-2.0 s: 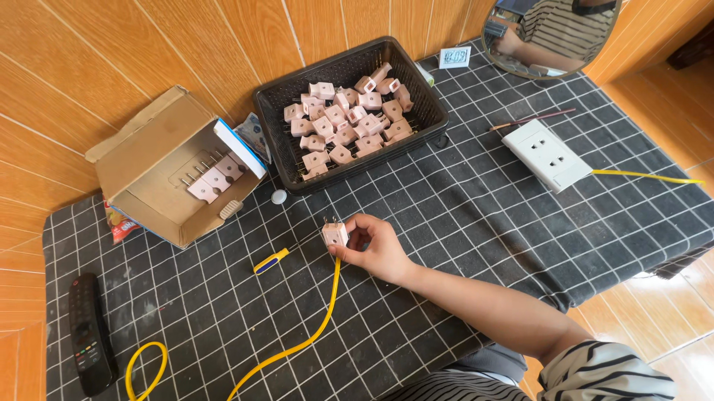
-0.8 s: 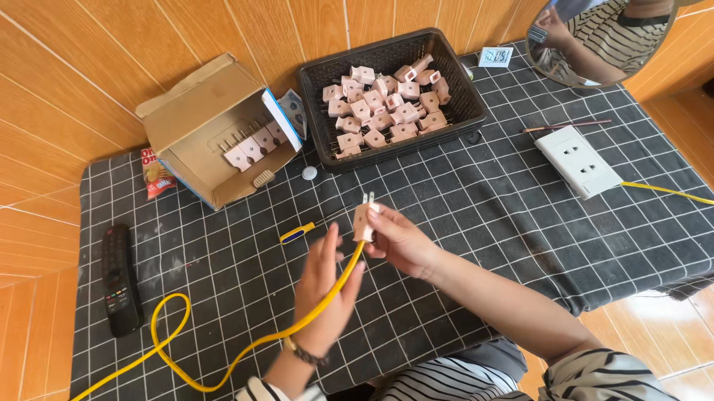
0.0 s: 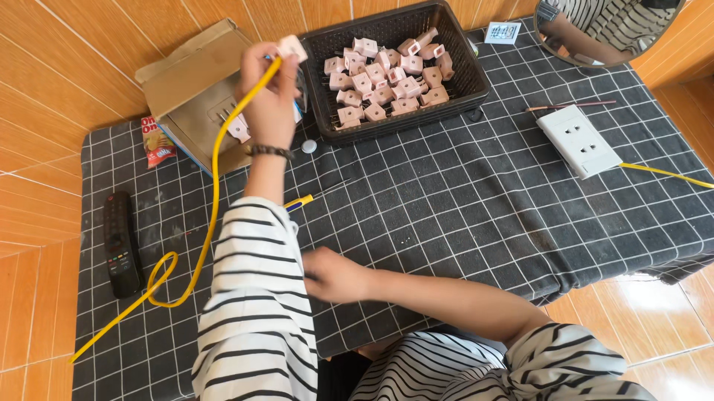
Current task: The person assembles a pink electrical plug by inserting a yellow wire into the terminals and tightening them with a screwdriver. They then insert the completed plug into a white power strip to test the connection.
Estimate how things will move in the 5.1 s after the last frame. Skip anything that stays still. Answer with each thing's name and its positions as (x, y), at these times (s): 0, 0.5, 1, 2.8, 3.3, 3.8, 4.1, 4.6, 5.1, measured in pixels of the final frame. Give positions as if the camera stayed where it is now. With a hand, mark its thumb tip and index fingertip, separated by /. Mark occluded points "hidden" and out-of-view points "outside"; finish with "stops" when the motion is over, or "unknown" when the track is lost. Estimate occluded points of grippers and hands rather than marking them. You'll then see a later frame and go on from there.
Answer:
pink plug with yellow cord: (291, 49) (235, 40) (331, 139) (359, 180) stops
white power strip: (579, 140) (579, 140) (579, 135) (372, 191) stops
left hand: (288, 47)/(277, 44) (207, 23)/(214, 26) (314, 143)/(318, 127) unknown
right hand: (292, 292)/(290, 289) (331, 400)/(332, 386) (544, 149)/(592, 115) (364, 215)/(360, 176) (366, 213)/(363, 175) (364, 214)/(361, 176) (366, 212)/(359, 174) (362, 212)/(363, 175) (373, 213)/(365, 167)

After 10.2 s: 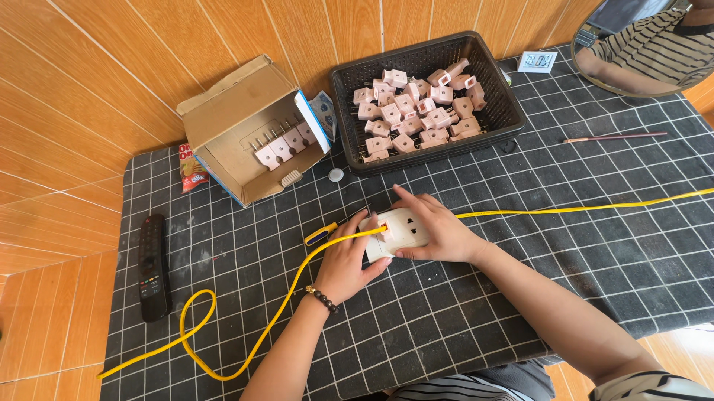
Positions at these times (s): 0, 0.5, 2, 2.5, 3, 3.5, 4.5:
right hand: (396, 258)/(393, 190) (395, 258)/(395, 186) (393, 256)/(388, 205) (396, 257)/(392, 191) (396, 257)/(392, 191) (395, 257)/(391, 196) (394, 256)/(388, 212)

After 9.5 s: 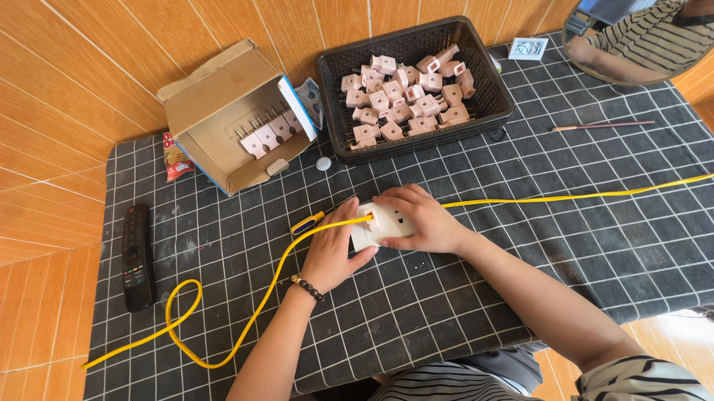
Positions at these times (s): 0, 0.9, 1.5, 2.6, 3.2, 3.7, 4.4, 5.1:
pink plug with yellow cord: (369, 217) (367, 205) (393, 211) stops
left hand: (377, 247)/(361, 200) (364, 207)/(366, 190) (396, 230)/(388, 188) (382, 240)/(368, 197) (380, 239)/(364, 194) (380, 239)/(364, 195) stops
right hand: (379, 246)/(375, 202) (389, 248)/(381, 185) (391, 250)/(392, 168) (389, 250)/(386, 174) stops

